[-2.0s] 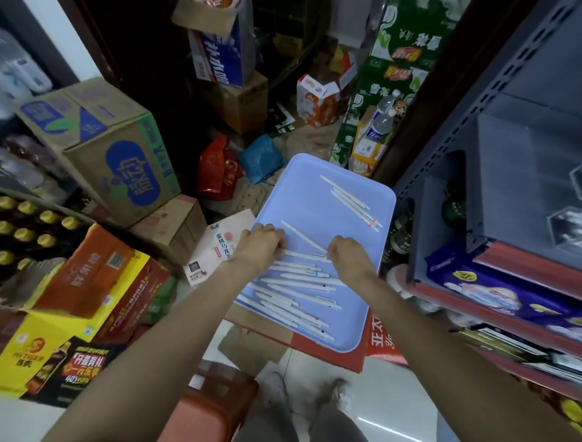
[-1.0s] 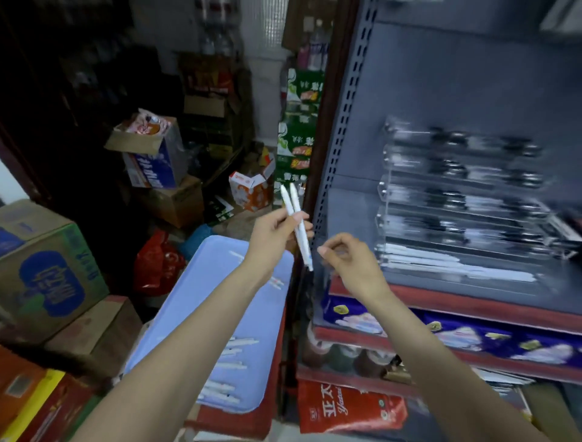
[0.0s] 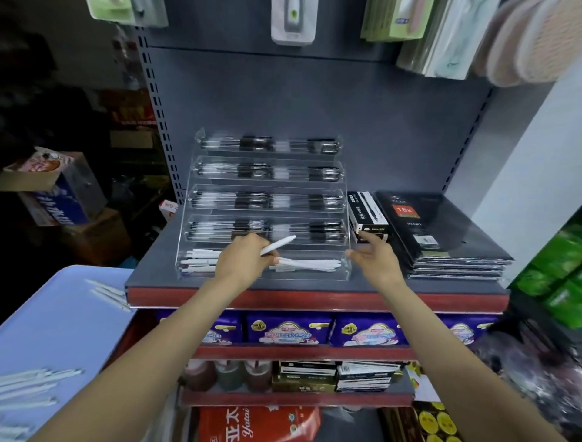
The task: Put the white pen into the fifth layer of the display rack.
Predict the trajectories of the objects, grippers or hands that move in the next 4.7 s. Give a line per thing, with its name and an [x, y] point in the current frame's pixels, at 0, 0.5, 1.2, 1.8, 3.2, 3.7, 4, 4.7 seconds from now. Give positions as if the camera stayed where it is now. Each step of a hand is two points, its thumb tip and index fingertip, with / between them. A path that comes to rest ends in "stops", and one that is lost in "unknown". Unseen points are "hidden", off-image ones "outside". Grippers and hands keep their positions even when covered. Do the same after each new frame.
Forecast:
bunch of white pens: [268, 249] [296, 246] [308, 263] hidden hidden hidden hidden hidden
bunch of white pens: [112, 298] [112, 298] [112, 298] [112, 298] [95, 306] [51, 293] [71, 251] [278, 249]
left hand: [278, 255]/[276, 257] [305, 247]/[294, 252] [290, 259]/[293, 258] [263, 249]/[268, 243] [74, 313]/[91, 296] [52, 290]/[57, 294] [64, 246]/[72, 257] [282, 255]/[278, 258]
right hand: [344, 250]/[358, 233] [317, 239]/[314, 233] [344, 258]/[346, 242] [288, 242]/[284, 232] [100, 320]/[102, 314] [46, 310]/[51, 312] [71, 246]/[83, 246] [325, 242]/[332, 238]

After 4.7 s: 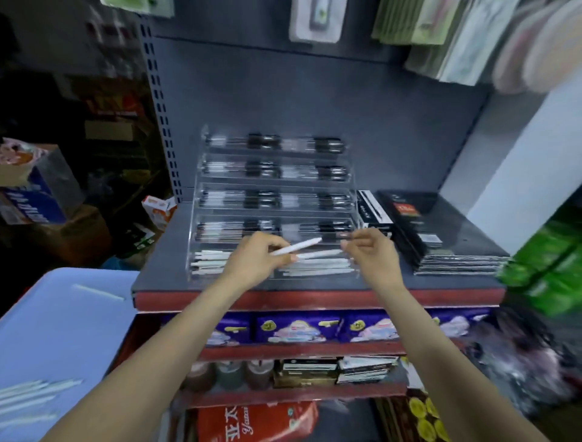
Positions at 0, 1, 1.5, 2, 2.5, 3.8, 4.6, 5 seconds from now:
bunch of white pens: [293, 250] [308, 252] [324, 261] hidden hidden hidden hidden hidden
white pen: [98, 292] [98, 292] [98, 292] [98, 292] [98, 292] [59, 348] [48, 302] [79, 242]
bunch of white pens: hidden hidden hidden hidden hidden [36, 394] [35, 319] [76, 245]
left hand: [299, 255]/[295, 259] [316, 253]/[310, 255] [315, 255]/[323, 251] [309, 251]/[311, 238] [66, 275]/[75, 269] [4, 402]/[6, 387] [16, 312]/[2, 333] [59, 241]/[61, 247]
right hand: [339, 242]/[347, 238] [356, 251]/[359, 240] [358, 248]/[359, 240] [337, 242]/[333, 229] [88, 265]/[87, 254] [71, 354]/[79, 349] [42, 318]/[47, 317] [82, 255]/[81, 255]

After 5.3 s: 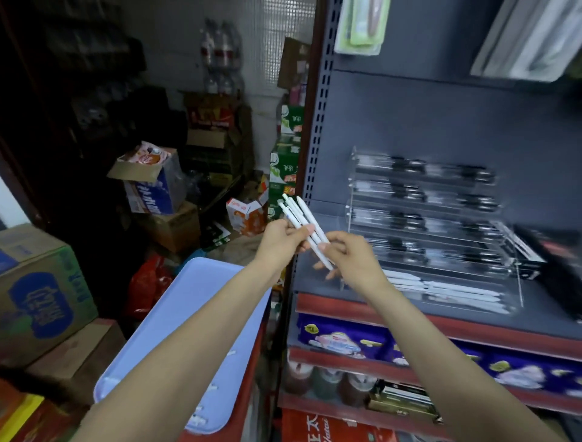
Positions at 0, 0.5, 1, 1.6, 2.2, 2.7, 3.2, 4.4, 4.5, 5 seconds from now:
white pen: [315, 225] [387, 224] [485, 245] [469, 273] [458, 287] hidden hidden hidden hidden hidden
bunch of white pens: [303, 231] [353, 226] [429, 242] [426, 246] [424, 248] [444, 250] [458, 266] [465, 288] [466, 288] hidden
left hand: [311, 228]/[312, 231] [360, 220]/[362, 224] [434, 240]/[436, 240] [430, 241]/[433, 239] [429, 245]/[429, 243] [445, 244]/[426, 230] [443, 252]/[442, 251] [444, 284]/[445, 277] [448, 285]/[446, 275] [328, 274]/[330, 271]
right hand: [319, 243]/[313, 242] [401, 232]/[398, 226] [488, 242]/[502, 241] [457, 268]/[450, 259] [453, 286]/[447, 282] [477, 267]/[470, 263] [497, 292]/[486, 289] [501, 297]/[487, 298] [491, 290]/[478, 281] [356, 281]/[344, 271]

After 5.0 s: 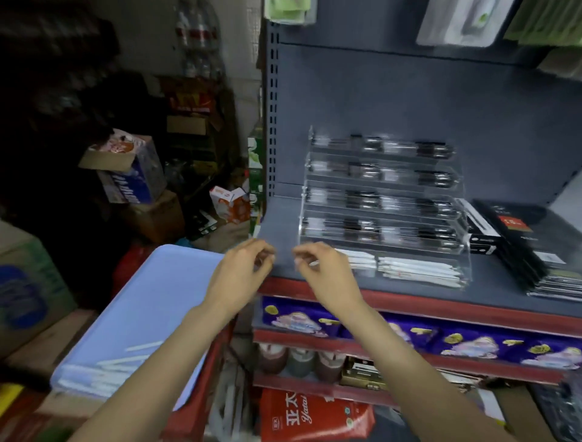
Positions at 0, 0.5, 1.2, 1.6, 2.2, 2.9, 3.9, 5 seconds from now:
bunch of white pens: [132, 358] [132, 358] [136, 354] [142, 346] [137, 300] [331, 245] [385, 243] [399, 238]
left hand: [270, 255]/[275, 252] [119, 345]/[134, 330] [128, 348]/[134, 340] [132, 343]/[135, 328] [149, 285]/[159, 294] [336, 249]/[319, 262] [406, 247]/[392, 234] [385, 240]/[378, 240]
right hand: [299, 261]/[288, 252] [165, 343]/[173, 322] [153, 362]/[163, 354] [157, 350]/[166, 342] [145, 315]/[153, 322] [373, 240]/[373, 238] [462, 247]/[467, 222] [457, 249]/[457, 245]

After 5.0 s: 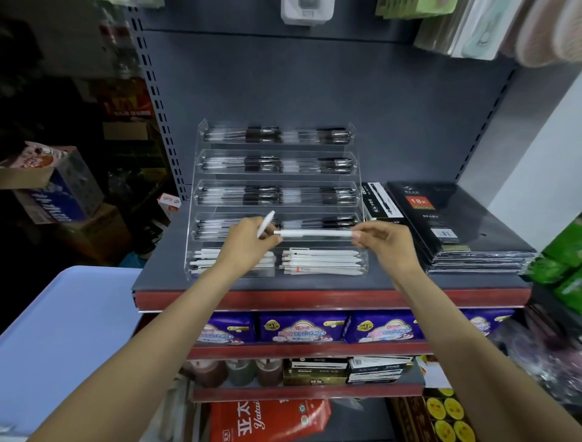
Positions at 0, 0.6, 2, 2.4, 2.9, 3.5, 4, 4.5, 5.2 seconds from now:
bunch of white pens: [291, 232] [279, 243] [323, 258] hidden hidden hidden hidden hidden hidden
bunch of white pens: outside outside outside outside outside outside outside [157, 274] [257, 242]
left hand: [281, 235]/[276, 236] [292, 251]/[292, 250] [300, 261]/[305, 255] [235, 261]/[243, 254] outside outside [14, 353]/[24, 337] [187, 282]/[174, 277] [264, 248]/[225, 202]
right hand: [353, 236]/[352, 232] [351, 248]/[348, 244] [346, 261]/[345, 258] [266, 264]/[265, 257] [27, 376]/[31, 369] [29, 429]/[42, 423] [33, 346]/[42, 338] [171, 261]/[166, 259] [303, 251]/[298, 245]

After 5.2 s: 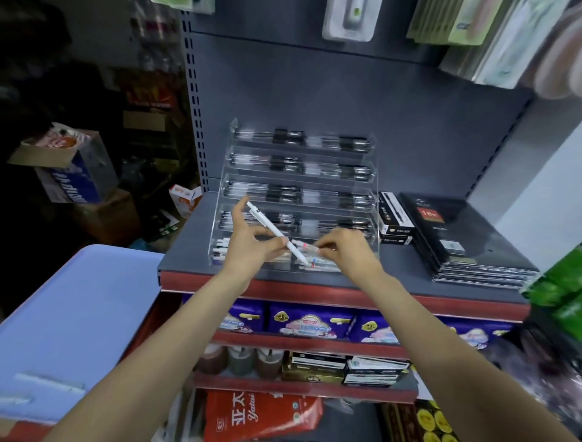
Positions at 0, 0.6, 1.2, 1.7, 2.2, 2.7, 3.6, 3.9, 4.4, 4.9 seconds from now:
bunch of white pens: [280, 235] [298, 236] [333, 247] [332, 244] [336, 249] [334, 248] [331, 249] stops
left hand: [285, 241]/[253, 196] [293, 230]/[272, 214] [308, 244]/[311, 236] [315, 246]/[315, 242] [310, 250]/[311, 245] [311, 244]/[312, 237] [313, 250]/[310, 242] [313, 249]/[310, 241] [307, 241]/[306, 240] [304, 240]/[306, 239]
right hand: [319, 248]/[314, 243] [333, 240]/[328, 233] [363, 249]/[354, 245] [369, 254]/[353, 241] [377, 255]/[358, 245] [377, 253]/[358, 244] [370, 252]/[354, 248] [373, 255]/[355, 250] [363, 252]/[353, 249] [362, 253]/[354, 251]

